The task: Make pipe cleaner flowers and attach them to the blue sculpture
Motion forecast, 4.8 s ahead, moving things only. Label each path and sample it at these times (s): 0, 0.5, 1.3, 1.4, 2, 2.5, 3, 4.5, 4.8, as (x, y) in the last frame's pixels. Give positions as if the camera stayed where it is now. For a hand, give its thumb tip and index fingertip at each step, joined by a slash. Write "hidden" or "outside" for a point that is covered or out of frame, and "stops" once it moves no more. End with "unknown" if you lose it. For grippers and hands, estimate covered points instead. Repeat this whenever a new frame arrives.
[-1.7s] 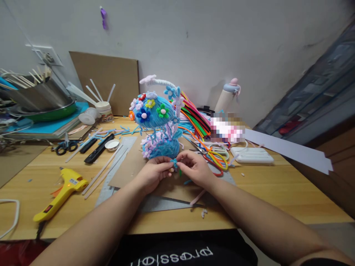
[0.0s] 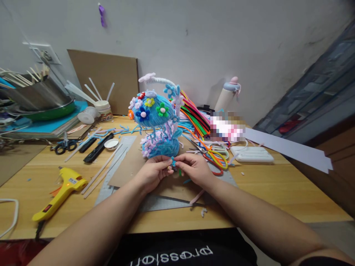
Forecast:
small blue pipe cleaner flower: (174, 162) (173, 162) (175, 166) (174, 166) (176, 170) (174, 161) (173, 163) (175, 160) (174, 163)
left hand: (172, 162)/(171, 161) (171, 163)/(173, 162) (174, 166)/(174, 165) (176, 166)/(174, 166) (179, 169)/(175, 169) (175, 163)/(172, 162) (178, 164)/(175, 164) stops
right hand: (175, 163)/(173, 162) (177, 165)/(174, 164) (178, 168)/(176, 170) (178, 169)/(176, 170) (180, 171)/(177, 173) (176, 162)/(177, 164) (176, 166)/(179, 171) (174, 163)/(176, 165) (174, 164)/(176, 167)

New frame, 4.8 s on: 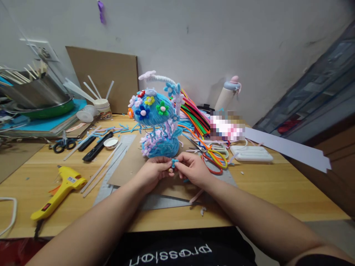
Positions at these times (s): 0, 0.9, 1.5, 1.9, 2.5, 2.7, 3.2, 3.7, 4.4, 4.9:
left hand: (176, 163)/(174, 164) (179, 163)/(173, 164) (176, 163)/(176, 167) (176, 167)/(174, 166) (172, 168)/(173, 171) (171, 168)/(171, 172) (177, 163)/(173, 166) (171, 168)/(171, 170) (176, 160)/(173, 164) (172, 167)/(172, 171)

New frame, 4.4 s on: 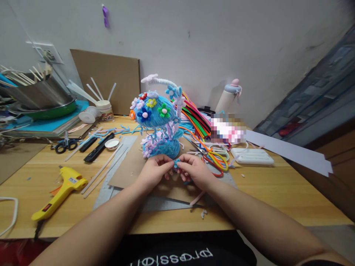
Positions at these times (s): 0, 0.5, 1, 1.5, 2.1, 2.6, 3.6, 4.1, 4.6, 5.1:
left hand: (177, 162)/(174, 166) (173, 169)/(173, 173) (176, 165)/(175, 165) (173, 169)/(174, 170) (178, 164)/(176, 165) (176, 165)/(176, 167) (177, 161)/(175, 163) (178, 164)/(176, 164) (174, 169)/(173, 174) (175, 162)/(171, 164)
right hand: (176, 164)/(179, 167) (177, 168)/(182, 173) (175, 167)/(176, 169) (176, 168)/(179, 170) (177, 163)/(180, 166) (176, 166)/(178, 168) (176, 163)/(180, 167) (175, 164)/(178, 167) (178, 169)/(183, 175) (178, 162)/(179, 164)

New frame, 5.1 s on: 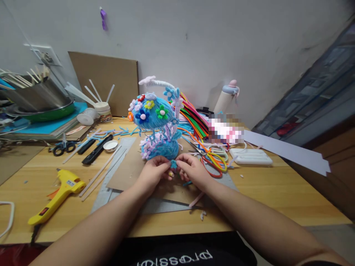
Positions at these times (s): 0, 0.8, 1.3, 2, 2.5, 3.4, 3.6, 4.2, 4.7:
left hand: (174, 163)/(170, 165) (171, 168)/(170, 171) (169, 171)/(169, 173) (172, 160)/(171, 164) (174, 166)/(171, 167) (173, 165)/(173, 169) (172, 166)/(172, 170) (174, 161)/(174, 158) (175, 164)/(174, 165)
right hand: (176, 163)/(177, 165) (174, 168)/(175, 170) (174, 170)/(176, 173) (175, 162)/(178, 166) (175, 165)/(174, 166) (176, 166)/(174, 169) (176, 166)/(177, 170) (175, 163)/(175, 164) (176, 165)/(176, 169)

